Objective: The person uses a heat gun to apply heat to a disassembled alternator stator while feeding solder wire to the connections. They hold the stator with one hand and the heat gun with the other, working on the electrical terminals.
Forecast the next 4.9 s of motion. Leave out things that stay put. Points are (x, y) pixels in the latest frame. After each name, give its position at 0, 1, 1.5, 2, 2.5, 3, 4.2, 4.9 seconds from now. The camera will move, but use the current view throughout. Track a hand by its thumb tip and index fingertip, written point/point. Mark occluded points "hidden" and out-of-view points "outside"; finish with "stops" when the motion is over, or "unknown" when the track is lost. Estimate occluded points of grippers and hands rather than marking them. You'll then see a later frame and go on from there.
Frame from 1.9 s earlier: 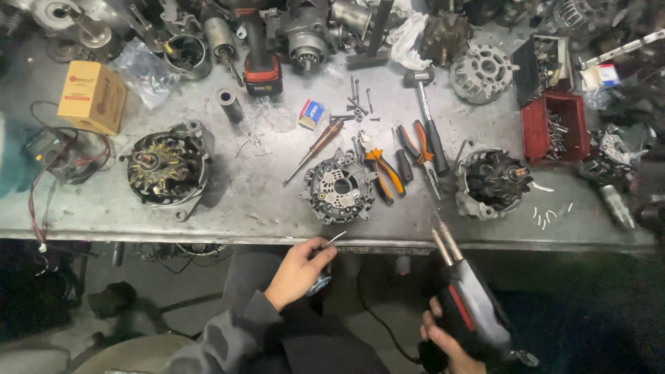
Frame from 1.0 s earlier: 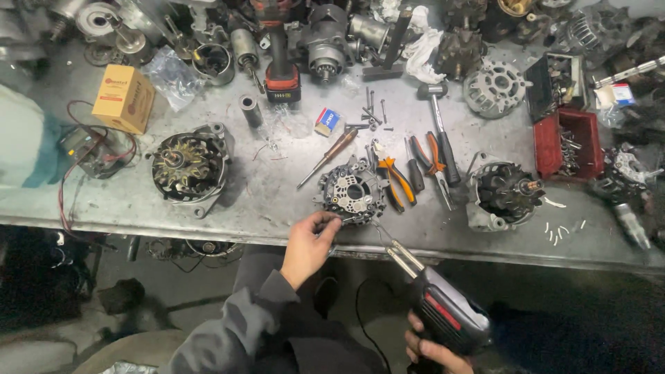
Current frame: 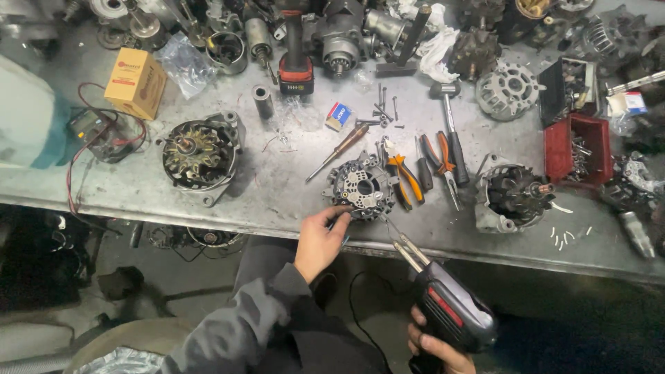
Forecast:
right hand: (425, 344)/(430, 294) (422, 344)/(430, 294) (420, 343)/(430, 295) (420, 341)/(424, 297) (415, 340)/(425, 291) stops

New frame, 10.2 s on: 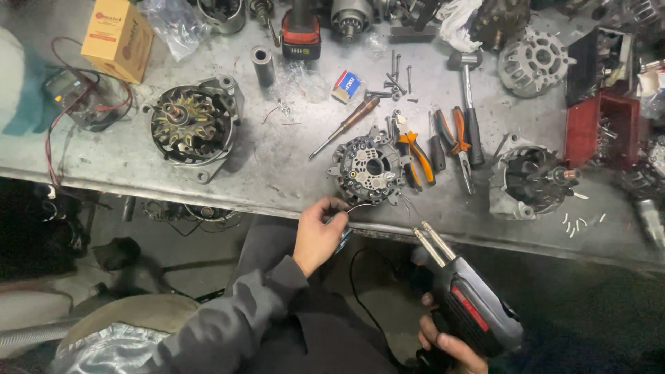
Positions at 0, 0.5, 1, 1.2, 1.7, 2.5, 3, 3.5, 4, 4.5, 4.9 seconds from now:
blue spool of solder wire: (340, 235) (327, 217) (325, 213) (324, 214) (325, 215) stops
left hand: (342, 214)/(345, 208) (339, 208)/(342, 200) (341, 203)/(340, 196) (340, 204)/(340, 196) (342, 206)/(341, 198) stops

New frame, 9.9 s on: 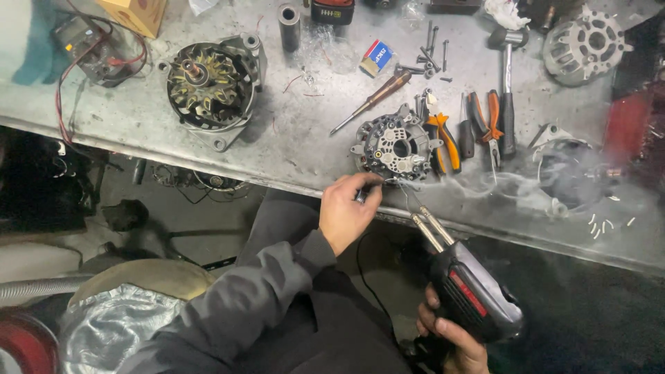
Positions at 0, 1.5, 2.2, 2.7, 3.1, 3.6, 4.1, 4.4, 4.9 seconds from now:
black and red soldering gun: (476, 291) (493, 296) (503, 305) (508, 328) (499, 322) (500, 317) (497, 310) stops
blue spool of solder wire: (363, 193) (341, 182) (385, 245) (380, 227) (383, 224) (383, 214) (383, 193) stops
alternator stator housing with rectifier plate: (397, 150) (397, 150) (416, 162) (426, 163) stops
left hand: (377, 188)/(379, 178) (337, 159)/(343, 161) (392, 220)/(390, 215) (379, 200)/(390, 197) (389, 200)/(400, 191) (393, 196)/(401, 188) (398, 192)/(398, 184) stops
right hand: (440, 324)/(446, 272) (456, 325)/(449, 290) (463, 333)/(456, 296) (468, 350)/(468, 317) (459, 346)/(458, 313) (462, 345)/(452, 303) (459, 341)/(463, 292) stops

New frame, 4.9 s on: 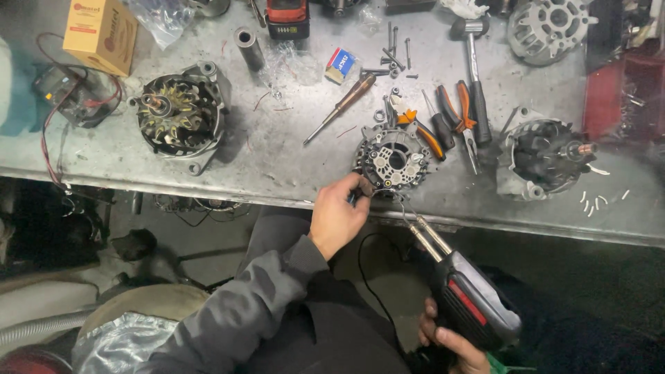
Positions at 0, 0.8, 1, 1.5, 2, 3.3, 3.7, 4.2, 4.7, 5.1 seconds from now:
blue spool of solder wire: (353, 197) (356, 195) (355, 195) (357, 196) (355, 195) (367, 197) stops

